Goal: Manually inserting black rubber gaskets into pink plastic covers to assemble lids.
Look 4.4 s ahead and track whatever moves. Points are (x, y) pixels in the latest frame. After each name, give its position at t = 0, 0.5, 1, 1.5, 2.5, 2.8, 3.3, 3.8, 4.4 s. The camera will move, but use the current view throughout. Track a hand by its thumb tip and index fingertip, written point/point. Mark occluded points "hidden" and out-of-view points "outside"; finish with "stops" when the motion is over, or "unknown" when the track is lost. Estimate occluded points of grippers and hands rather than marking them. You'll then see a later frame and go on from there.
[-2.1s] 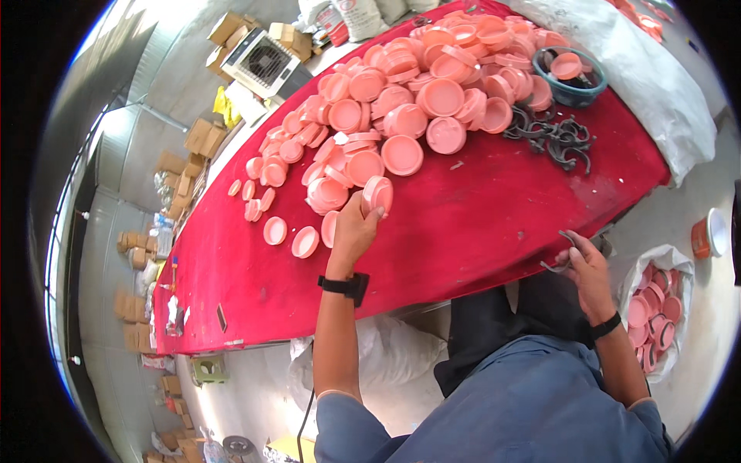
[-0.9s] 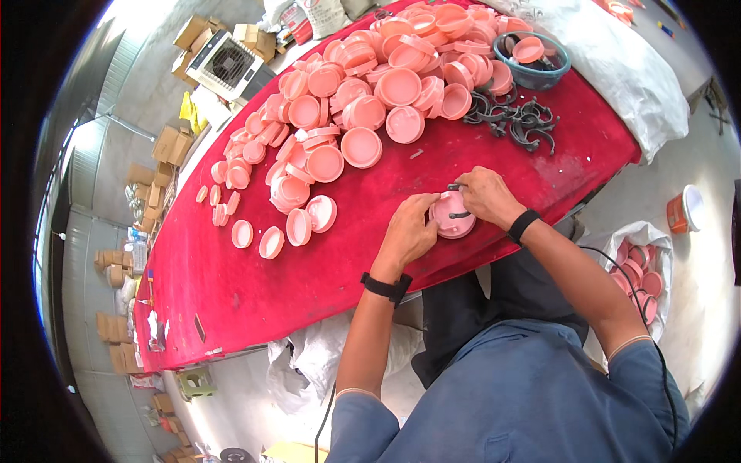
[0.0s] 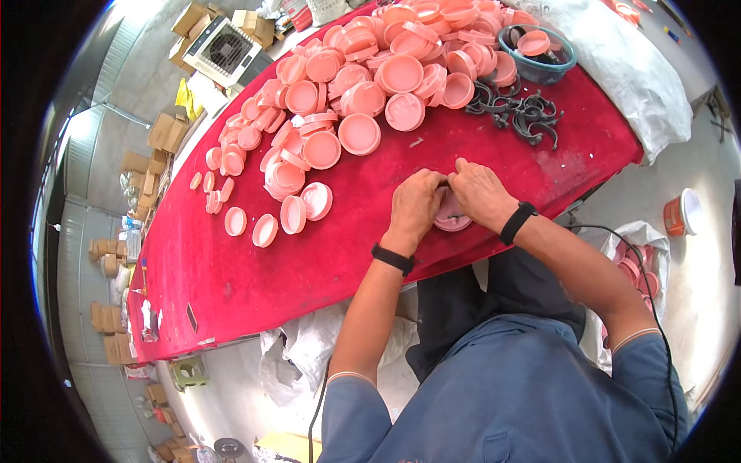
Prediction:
pink plastic lid: (452, 210) (451, 209) (452, 211) (451, 211) (450, 211) (452, 210) (451, 210) (449, 208) (437, 199)
left hand: (444, 189)/(444, 180) (446, 191)/(442, 181) (444, 192)/(442, 180) (445, 191)/(444, 179) (448, 190)/(443, 184) (448, 190)/(446, 185) (449, 189)/(446, 185) (442, 187)/(438, 184) (426, 173)/(436, 177)
right hand: (455, 187)/(458, 186) (467, 190)/(466, 188) (462, 191)/(462, 188) (460, 190)/(460, 186) (469, 219)/(462, 214) (471, 226)/(463, 222) (465, 229)/(454, 220) (460, 224)/(451, 217) (440, 203)/(453, 194)

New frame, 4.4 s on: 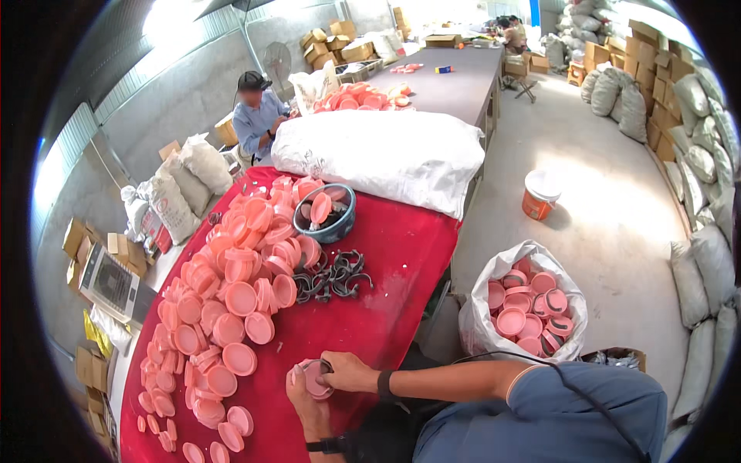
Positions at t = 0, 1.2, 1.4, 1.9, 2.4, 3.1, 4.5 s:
pink plastic lid: (230, 436) (230, 436) (230, 436) (230, 435) (287, 414) (310, 386) (324, 378)
black curved gasket: hidden hidden hidden (343, 286) (339, 285) (328, 340) (320, 366)
left hand: (295, 365)/(305, 364) (325, 379)/(323, 370) (272, 423)/(249, 415) (243, 446)/(238, 448) (281, 423)/(280, 413) (323, 391)/(290, 373) (308, 370)/(303, 372)
right hand: (320, 379)/(326, 367) (528, 320)/(522, 318) (496, 336)/(493, 339) (349, 298)/(344, 293) (347, 285)/(342, 278) (329, 342)/(317, 336) (320, 361)/(315, 358)

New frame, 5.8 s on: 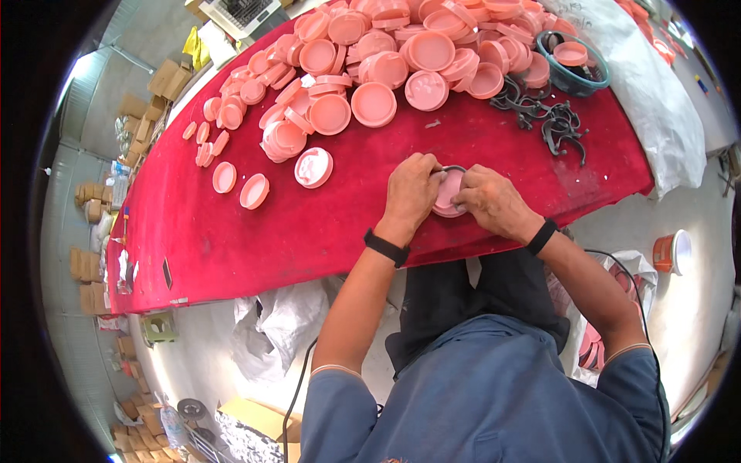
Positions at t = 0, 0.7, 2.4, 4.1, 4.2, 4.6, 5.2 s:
pink plastic lid: (426, 90) (426, 90) (430, 90) (444, 204) (441, 205) (449, 200) (447, 202)
black curved gasket: hidden hidden hidden (523, 154) (519, 156) (482, 170) (443, 181)
left hand: (443, 174)/(436, 170) (442, 163)/(457, 163) (441, 105)/(410, 68) (435, 230)/(418, 180) (436, 230)/(419, 180) (445, 201)/(432, 177) (436, 184)/(429, 180)
right hand: (464, 207)/(459, 202) (478, 183)/(480, 172) (581, 272)/(584, 261) (533, 159)/(534, 143) (533, 162)/(534, 146) (486, 165)/(487, 161) (449, 183)/(453, 173)

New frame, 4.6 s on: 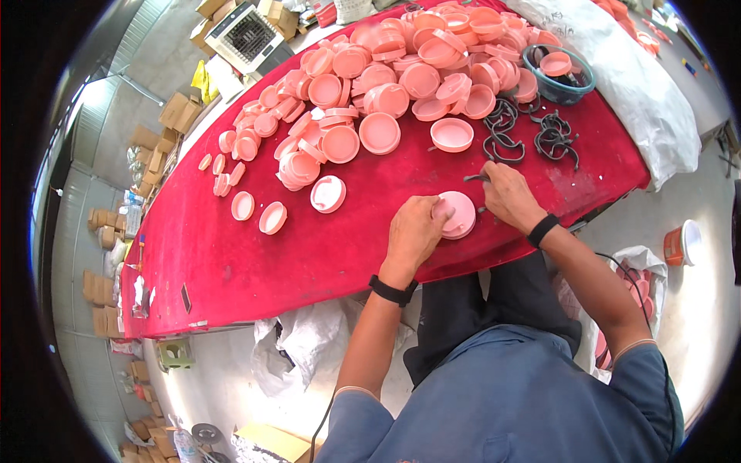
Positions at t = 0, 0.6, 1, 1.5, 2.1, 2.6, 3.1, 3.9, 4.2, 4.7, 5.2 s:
pink plastic lid: (454, 215) (454, 217) (458, 225) (450, 222) (455, 221) (449, 222) (450, 221) (463, 197) (471, 200) (500, 193) (619, 313)
black curved gasket: (483, 185) (448, 199) (441, 205) (437, 201) (458, 206) (462, 206) (464, 203) (472, 200) (476, 196) (478, 202) hidden
left hand: (451, 217)/(438, 195) (442, 202)/(435, 199) (438, 206)/(438, 199) (436, 203)/(435, 197) (444, 202)/(443, 197) (445, 204)/(444, 196) (448, 205)/(447, 198) (443, 192)/(446, 193) (451, 192)/(455, 195) (467, 187)/(477, 180) (460, 143)/(457, 117)
right hand: (486, 180)/(487, 176) (454, 200)/(457, 191) (447, 204)/(450, 192) (442, 202)/(445, 192) (472, 228)/(466, 225) (473, 235)/(470, 228) (466, 237)/(459, 232) (454, 218)/(474, 195) (463, 210)/(487, 201) (490, 230)/(505, 194) (623, 328)/(634, 320)

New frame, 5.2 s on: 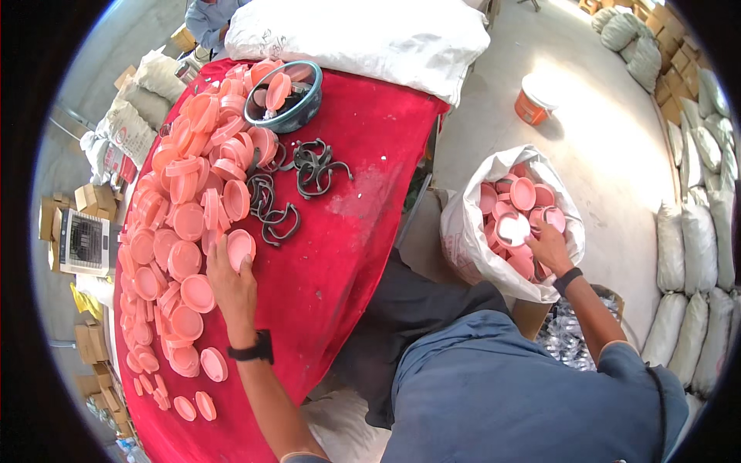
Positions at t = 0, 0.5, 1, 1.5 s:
pink plastic lid: (241, 249) (251, 281) (283, 316) (279, 331)
left hand: (245, 256)/(226, 238) (246, 276)/(240, 272) (265, 320)/(252, 314) (296, 356)/(267, 316)
right hand: (531, 233)/(536, 216) (413, 212)/(406, 198) (364, 151)/(352, 143) (359, 157)/(343, 136)

